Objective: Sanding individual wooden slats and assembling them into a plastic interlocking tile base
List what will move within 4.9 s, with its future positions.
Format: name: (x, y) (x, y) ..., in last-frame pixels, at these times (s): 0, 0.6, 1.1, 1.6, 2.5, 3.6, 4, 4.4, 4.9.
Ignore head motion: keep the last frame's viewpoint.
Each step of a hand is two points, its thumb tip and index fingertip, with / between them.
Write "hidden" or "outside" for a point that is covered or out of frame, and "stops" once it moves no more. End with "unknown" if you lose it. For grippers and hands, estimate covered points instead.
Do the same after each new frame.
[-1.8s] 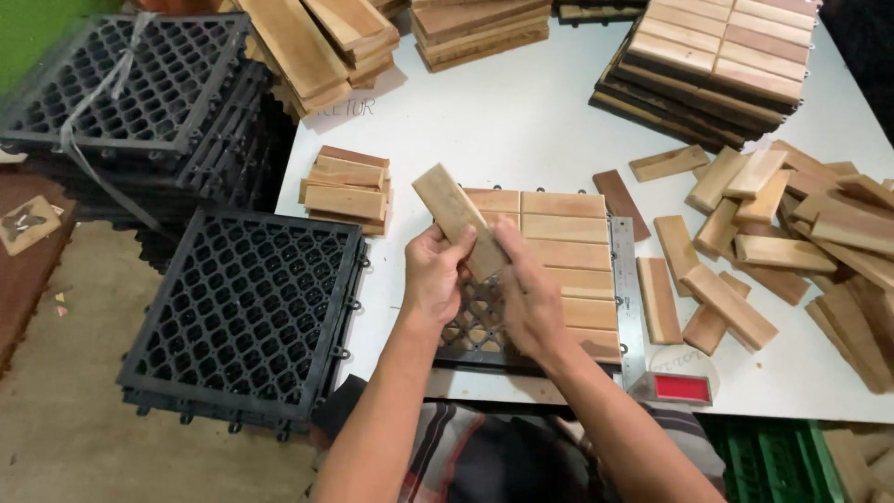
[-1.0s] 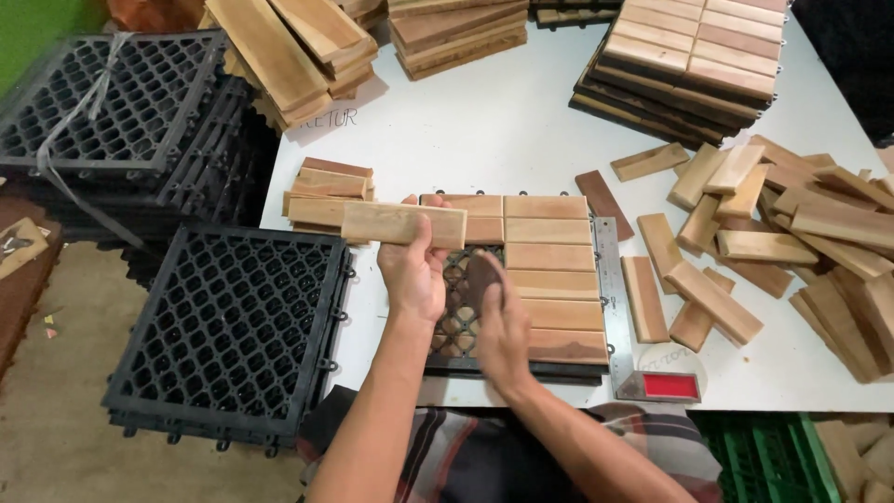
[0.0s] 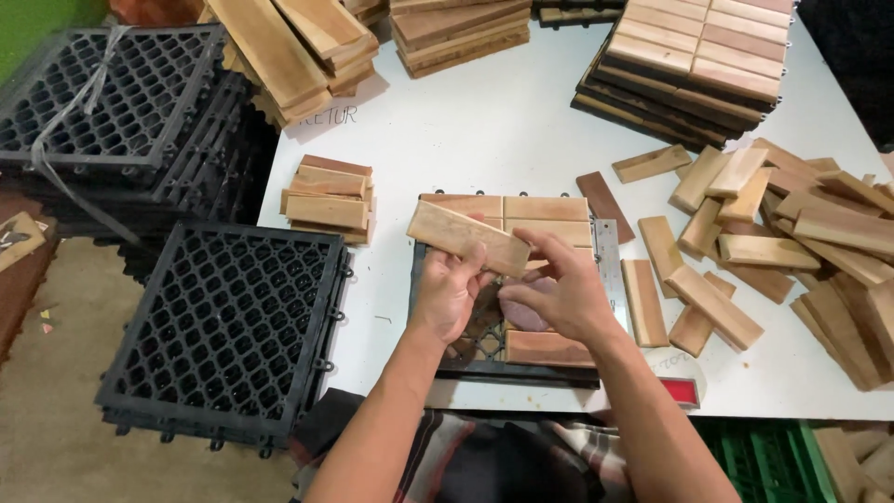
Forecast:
pale wooden slat: (468, 239) (460, 262) (466, 259) (463, 259) (455, 260) stops
round sandpaper disc: (528, 305) hidden hidden (556, 295) (553, 284) (567, 284) stops
olive-tan wooden slat: hidden hidden hidden hidden hidden (821, 297) (816, 288) (809, 277) (782, 301)
left hand: (489, 242)/(480, 224) (433, 279)/(416, 273) (466, 274)/(439, 225) (495, 242)/(477, 203) (536, 263)/(524, 221) (710, 267)/(728, 240) (739, 291)/(732, 261) (745, 257)/(742, 254) (705, 213)/(725, 191)
right hand: (499, 297)/(518, 228) (491, 284)/(491, 249) (477, 286)/(500, 238) (471, 305)/(498, 249) (558, 305)/(570, 262) (810, 296)/(840, 288) (762, 292)/(797, 275) (803, 268)/(809, 266) (778, 293)/(789, 279)

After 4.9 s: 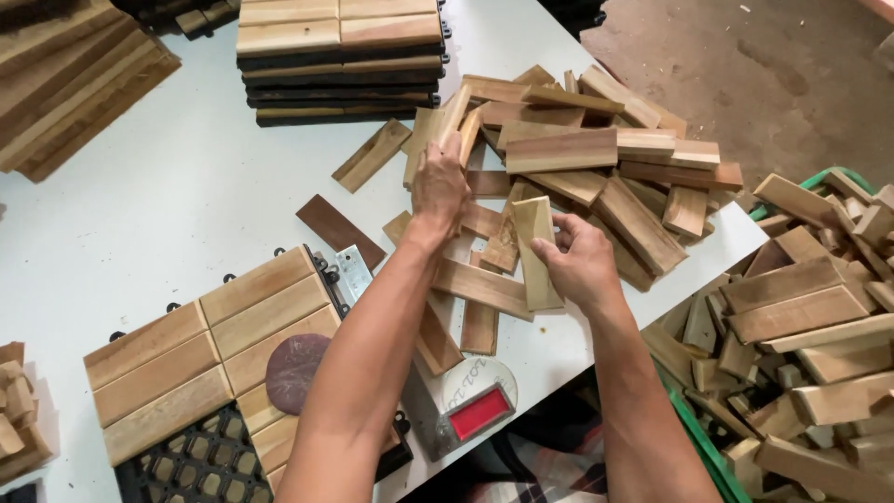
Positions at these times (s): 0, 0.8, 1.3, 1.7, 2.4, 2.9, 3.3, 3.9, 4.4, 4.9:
olive-tan wooden slat: (538, 253) (496, 321) (496, 321) (496, 321) (496, 321) (496, 321) (496, 321) (496, 321) hidden hidden
pinkish two-tone wooden slat: (562, 151) (562, 149) (550, 176) (510, 230) (501, 280) (501, 280) hidden hidden hidden hidden
cream wooden slat: (450, 120) (420, 196) (399, 247) stops
yellow-orange wooden slat: (468, 136) (454, 199) (439, 265) (439, 265) hidden hidden hidden hidden hidden hidden
light pink wooden slat: (687, 154) (687, 154) (687, 154) (687, 154) (678, 148) (638, 149) stops
left hand: (455, 175)/(459, 144) (501, 247)/(470, 229) (516, 248)/(507, 210) (490, 283)/(478, 276) (524, 187)/(479, 145) (508, 215)/(471, 145) (514, 233)/(513, 155) (453, 269)/(431, 244) (420, 303)/(396, 286) (463, 376)/(435, 346)
right hand: (533, 244)/(541, 219) (597, 174)/(615, 159) (565, 205)/(577, 176) (537, 273)/(542, 261) (571, 156)/(586, 81) (530, 199)/(531, 152) (517, 258)/(542, 204) (486, 272)/(484, 244) (496, 259)/(514, 235) (512, 232)/(508, 217)

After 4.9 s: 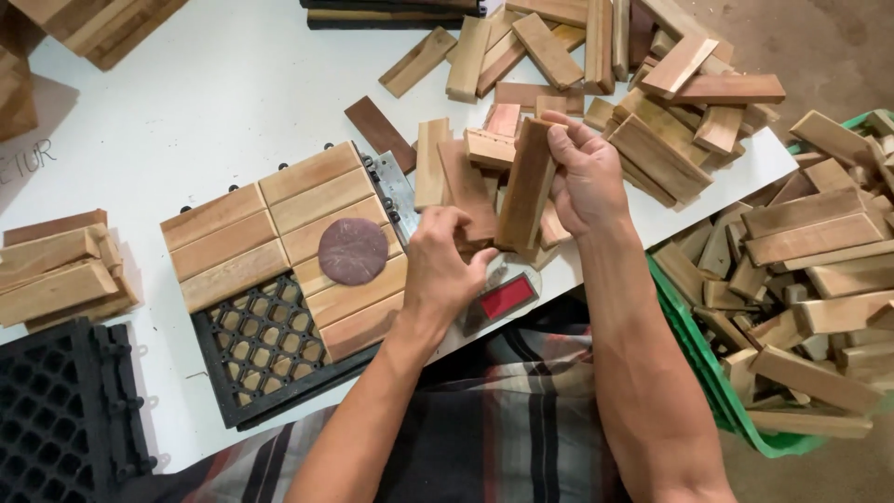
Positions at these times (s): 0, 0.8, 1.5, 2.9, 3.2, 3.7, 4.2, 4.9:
round sandpaper disc: (353, 251) (353, 251) (353, 251) (264, 259) (292, 201) (239, 253) (200, 281) (214, 280)
brown wooden slat with pale edge: (527, 184) (329, 240) (245, 250) (240, 329) (221, 240) (167, 255) (144, 260) (152, 253)
left hand: (494, 257)/(471, 229) (268, 273)/(241, 238) (202, 307)/(143, 237) (268, 315)/(261, 294) (185, 249)/(201, 246) (148, 247)/(139, 233) (195, 265)/(170, 241) (205, 260)/(190, 256)
right hand: (550, 127)/(547, 115) (390, 209)/(386, 190) (319, 222)/(310, 197) (251, 279)/(264, 275) (283, 213)/(289, 201) (229, 261)/(227, 269) (205, 285)/(178, 234) (212, 286)/(191, 230)

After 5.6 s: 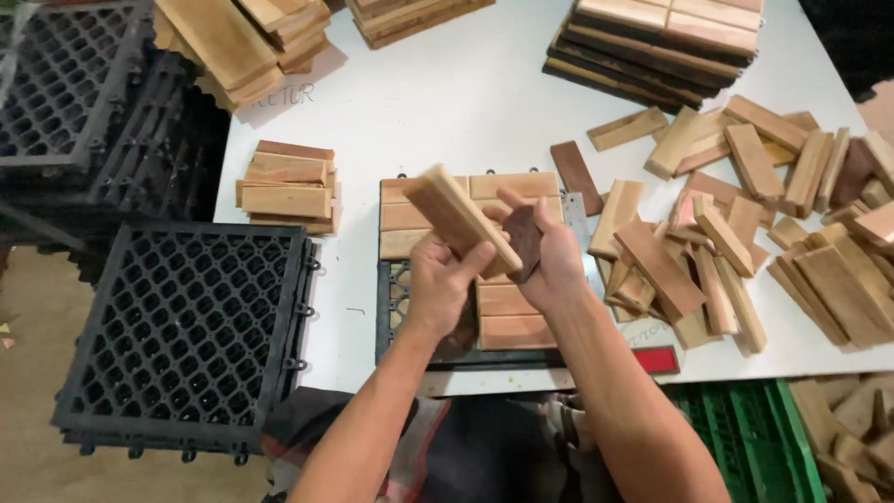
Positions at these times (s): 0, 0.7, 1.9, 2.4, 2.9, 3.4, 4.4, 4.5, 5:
round sandpaper disc: (522, 242) hidden (500, 280) (508, 298) (518, 298) (527, 294) (505, 296) (512, 256) (573, 235)
brown wooden slat with pale edge: (462, 221) (444, 222) (417, 205) (430, 211) (471, 187) (472, 198) (431, 228) (436, 238) (496, 301)
left hand: (508, 239)/(491, 231) (490, 235)/(469, 223) (450, 212)/(438, 199) (457, 217)/(452, 204) (468, 262)/(467, 228) (471, 281)/(472, 243) (436, 208)/(443, 194) (443, 214)/(451, 207) (520, 283)/(506, 290)
right hand: (546, 201)/(505, 190) (522, 215)/(507, 182) (474, 243)/(478, 226) (475, 246)/(478, 245) (490, 246)/(487, 245) (490, 260)/(486, 255) (470, 258)/(464, 243) (548, 214)/(511, 185) (568, 190)/(551, 164)

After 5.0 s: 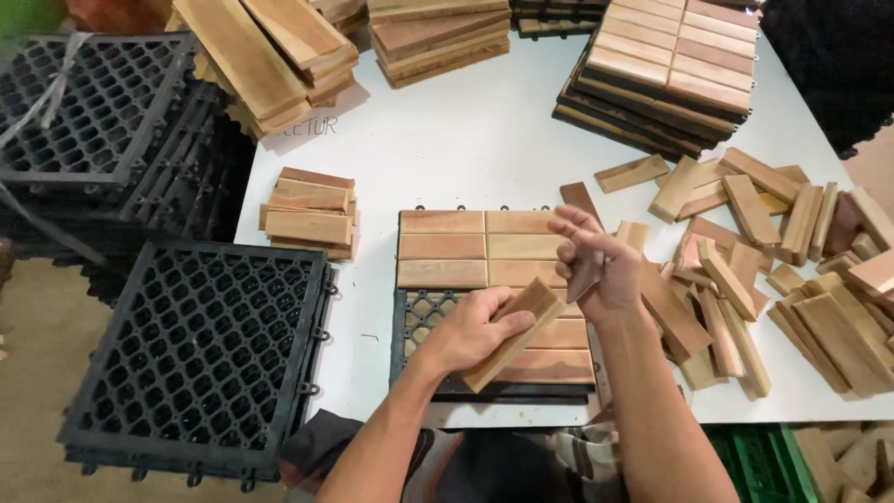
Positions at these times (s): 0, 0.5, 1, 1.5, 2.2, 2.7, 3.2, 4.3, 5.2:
round sandpaper disc: (585, 274) (531, 315) (497, 321) (505, 304) (503, 321) (505, 309) (531, 303) (482, 344) (523, 319)
brown wooden slat with pale edge: (513, 334) (466, 260) (445, 282) (438, 290) (445, 290) (437, 300) (437, 285) (444, 275) (464, 247)
left hand: (538, 318)/(522, 324) (419, 239)/(429, 238) (469, 256)/(450, 276) (449, 259)/(457, 280) (444, 252)/(462, 277) (426, 258)/(449, 285) (434, 247)/(455, 272) (474, 247)/(472, 274) (391, 229)/(421, 208)
right hand: (582, 232)/(565, 206) (497, 276)/(504, 263) (524, 258)/(499, 262) (516, 253)/(501, 265) (490, 262)/(474, 279) (524, 249)/(508, 258) (529, 237)/(522, 239) (495, 255)/(492, 261) (517, 265)/(504, 260)

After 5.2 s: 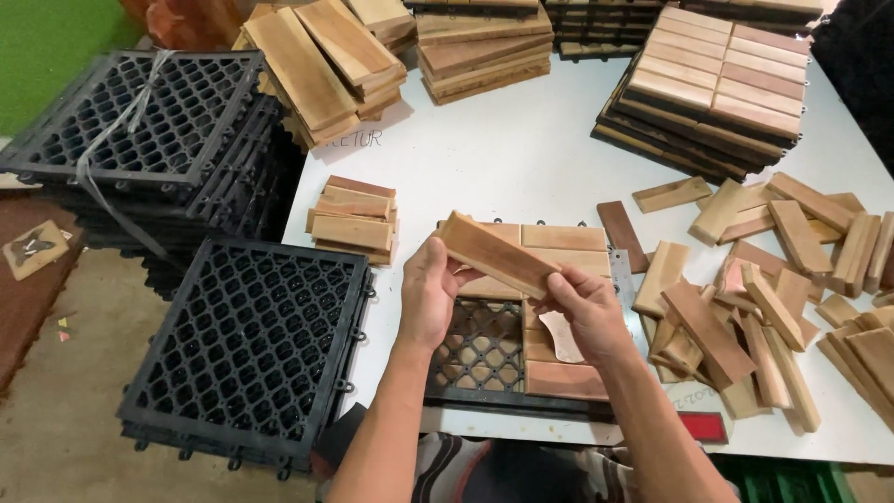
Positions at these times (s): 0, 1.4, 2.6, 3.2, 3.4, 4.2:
brown wooden slat with pale edge: (500, 257) (503, 276) (476, 323) (477, 307) (479, 306) (488, 306)
left hand: (433, 237)/(460, 218) (457, 305)/(452, 238) (423, 341)/(429, 327) (424, 319)/(423, 302) (443, 322)/(431, 290) (494, 332)/(471, 290)
right hand: (552, 277)/(539, 272) (553, 306)/(559, 248) (513, 345)/(516, 318) (510, 338)/(517, 303) (514, 334)/(522, 302) (515, 334)/(521, 311)

